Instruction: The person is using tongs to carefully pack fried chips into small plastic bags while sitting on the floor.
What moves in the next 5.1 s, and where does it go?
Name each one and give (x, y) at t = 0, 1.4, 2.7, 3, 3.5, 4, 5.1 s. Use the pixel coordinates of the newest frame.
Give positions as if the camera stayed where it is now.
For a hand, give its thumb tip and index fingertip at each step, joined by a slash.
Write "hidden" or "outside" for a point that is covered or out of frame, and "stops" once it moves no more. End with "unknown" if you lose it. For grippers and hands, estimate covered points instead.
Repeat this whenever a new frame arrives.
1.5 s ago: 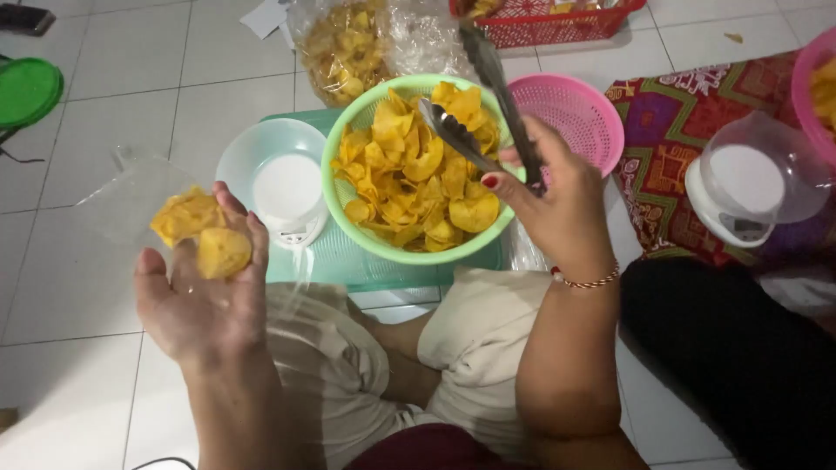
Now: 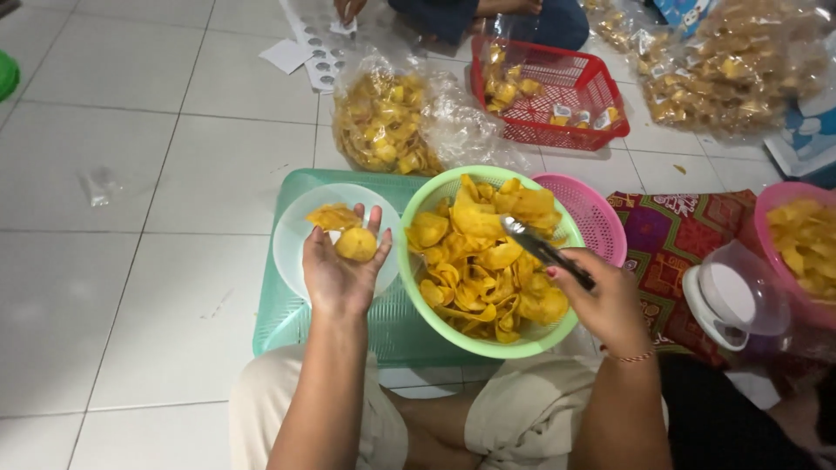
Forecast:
metal tongs: (549, 253) (456, 285) (564, 220) (539, 241) (534, 250) (543, 245) (539, 277)
small clear plastic bag with chips: (346, 235) (399, 231) (375, 259) stops
left hand: (313, 230)/(329, 215) (393, 243)/(405, 229) (349, 232)/(355, 223) (345, 235)/(352, 226) (341, 234)/(348, 221) stops
right hand: (547, 273)/(549, 257) (473, 302)/(479, 276) (578, 251)/(589, 224) (553, 256)/(557, 258) (552, 265)/(552, 261) (558, 265)/(559, 254) (556, 284)/(566, 291)

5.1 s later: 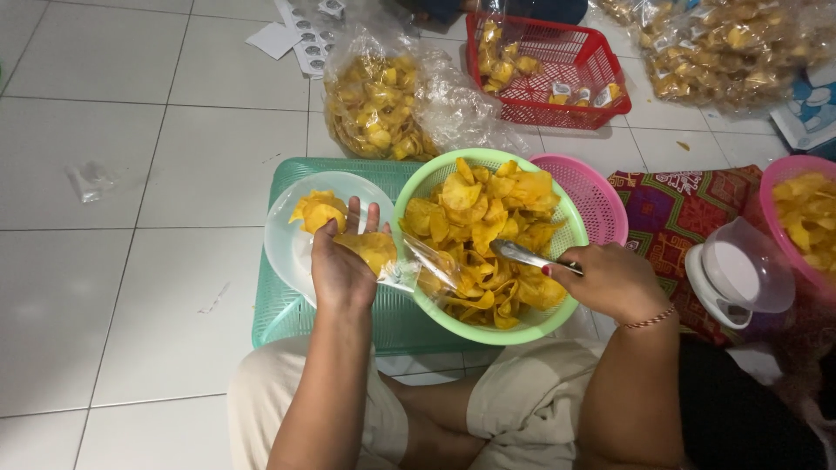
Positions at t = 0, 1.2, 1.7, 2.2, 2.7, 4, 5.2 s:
metal tongs: (536, 260) (544, 253) (546, 232) (545, 243) (560, 276) (510, 267) (529, 280)
small clear plastic bag with chips: (363, 243) (358, 243) (358, 242) (360, 241) (346, 230) (372, 233) (356, 230)
left hand: (331, 220)/(337, 207) (328, 221)/(330, 208) (325, 221)/(329, 208) (329, 226)/(332, 206) (317, 227)/(318, 202) (335, 233)/(336, 211) (348, 222)/(320, 206)
right hand: (553, 267)/(563, 274) (565, 276)/(564, 249) (569, 255)/(569, 237) (567, 260)/(565, 242) (591, 300)/(588, 263) (537, 293)/(536, 265) (562, 316)/(562, 266)

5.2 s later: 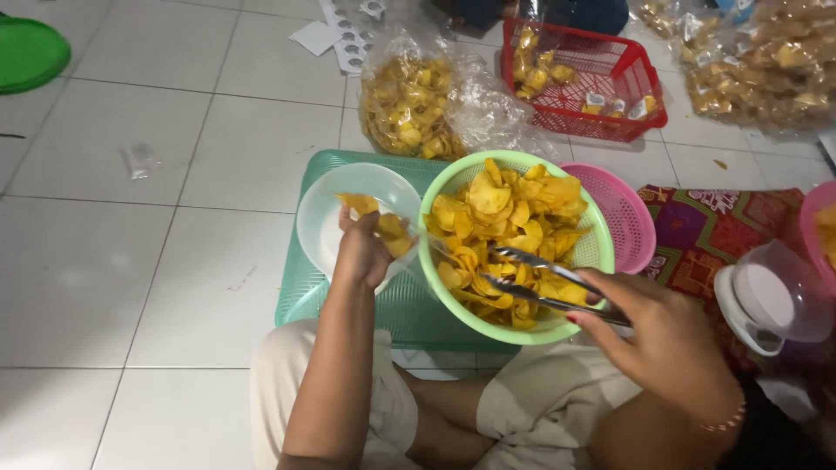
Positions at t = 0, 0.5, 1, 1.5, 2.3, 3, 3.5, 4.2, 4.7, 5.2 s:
metal tongs: (551, 283) (569, 254) (560, 260) (572, 266) (563, 256) (595, 239) (626, 248) (627, 254) (626, 255) (540, 319)
left hand: (375, 217)/(349, 200) (381, 216)/(333, 180) (404, 287)/(400, 277) (403, 301)/(397, 295) (386, 299)/(387, 270) (380, 295)/(381, 269) (375, 295)/(377, 271) (376, 296)/(380, 272) (380, 296)/(388, 276) (380, 297)/(391, 274)
right hand: (583, 321)/(586, 271) (593, 281)/(595, 265) (577, 293)/(582, 266) (576, 284)/(603, 260) (537, 271)/(578, 229) (585, 248)/(603, 238) (607, 243)/(634, 242) (611, 253)/(632, 249) (607, 251)/(629, 246) (519, 333)/(540, 317)

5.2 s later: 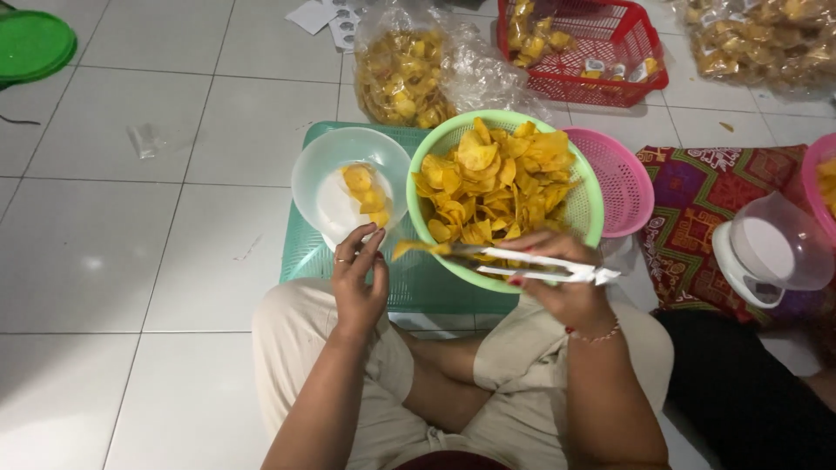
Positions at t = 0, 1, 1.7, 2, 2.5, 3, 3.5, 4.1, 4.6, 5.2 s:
metal tongs: (525, 264) (447, 295) (411, 272) (414, 268) (479, 277) (435, 266) (451, 193) (789, 100) (667, 190) (653, 241)
small clear plastic bag with chips: (368, 200) (367, 198) (361, 195) (363, 202) (354, 196) (354, 196) (372, 177) (614, 71) (607, 188) (585, 211)
yellow fried chip: (418, 247) (392, 242) (372, 212) hidden hidden hidden hidden hidden hidden hidden
left hand: (377, 253)/(385, 229) (378, 254)/(383, 225) (376, 255)/(378, 221) (393, 266)/(401, 237) (384, 256)/(388, 254) (327, 250)/(343, 249) (337, 248)/(351, 246) (308, 258)/(310, 255) (305, 245)/(308, 235) (311, 238)/(317, 228)
right hand: (506, 278)/(525, 261) (437, 297)/(444, 298) (399, 276)/(402, 274) (402, 269)/(407, 268) (455, 305)/(480, 257) (421, 281)/(425, 255) (430, 192)/(439, 183) (735, 94)/(810, 81) (656, 198)/(665, 185) (650, 248)/(652, 237)

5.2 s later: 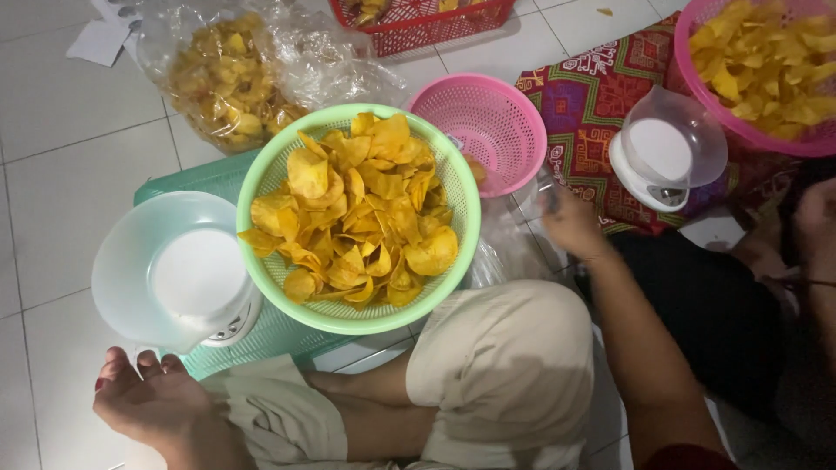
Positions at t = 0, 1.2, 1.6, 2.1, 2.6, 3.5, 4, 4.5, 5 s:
metal tongs: (546, 193) (621, 341) (572, 240) (518, 259) (526, 265) (345, 324) (318, 335) stops
empty clear plastic bag: hidden (528, 263) (356, 369) (278, 343) (286, 359) (320, 352) (290, 349) (286, 352) (296, 349)
left hand: (106, 380)/(111, 362) (501, 311)/(501, 268) (364, 379)/(373, 351) (320, 379)/(322, 347) (303, 388)/(289, 339) (289, 388)/(335, 366) (282, 363)/(298, 350) (302, 358)/(301, 358) (298, 353)/(299, 354)
right hand: (543, 203)/(545, 187) (574, 316)/(578, 322) (556, 234)/(554, 234) (517, 277)/(516, 279) (538, 289)/(535, 283) (365, 391)/(317, 307) (324, 348)/(317, 332) (321, 339)/(288, 316) (324, 339)/(289, 305)

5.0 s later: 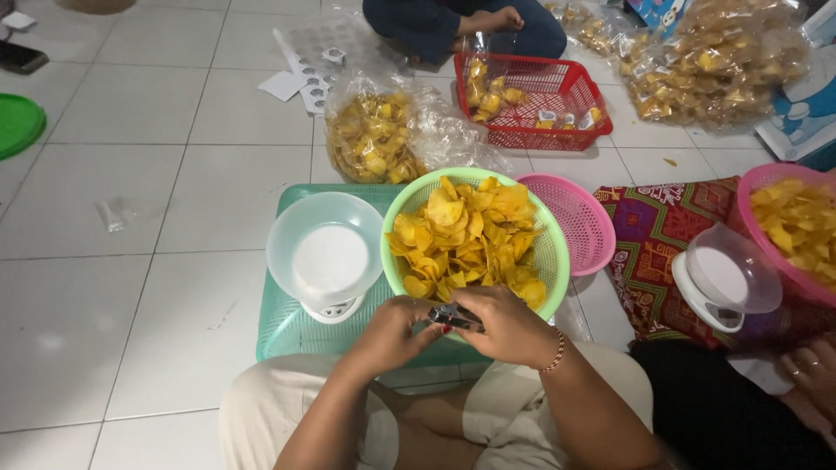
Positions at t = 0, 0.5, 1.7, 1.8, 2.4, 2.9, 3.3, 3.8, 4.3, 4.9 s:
metal tongs: (453, 317) (456, 313) (463, 312) (467, 317) (503, 283) (498, 302) (418, 382) (460, 358) (445, 330) (446, 324)
empty clear plastic bag: (438, 326) (437, 328) (438, 335) (442, 331) (447, 311) (424, 255) (406, 314) (395, 316) (396, 295) (404, 288)
left hand: (439, 329)/(436, 332) (450, 346)/(442, 331) (453, 348)/(432, 335) (449, 346)/(428, 334) (418, 336)/(422, 323) (352, 279)/(324, 253) (395, 310)/(360, 245) (399, 312)/(343, 254) (382, 287)/(363, 247) (391, 293)/(384, 248)
right hand: (463, 323)/(441, 291) (462, 321)/(442, 292) (458, 319)/(458, 312) (461, 324)/(458, 321) (488, 299)/(482, 298) (470, 301)/(477, 308) (411, 393)/(418, 369) (458, 333)/(451, 326) (437, 307)/(408, 280) (432, 322)/(414, 299)

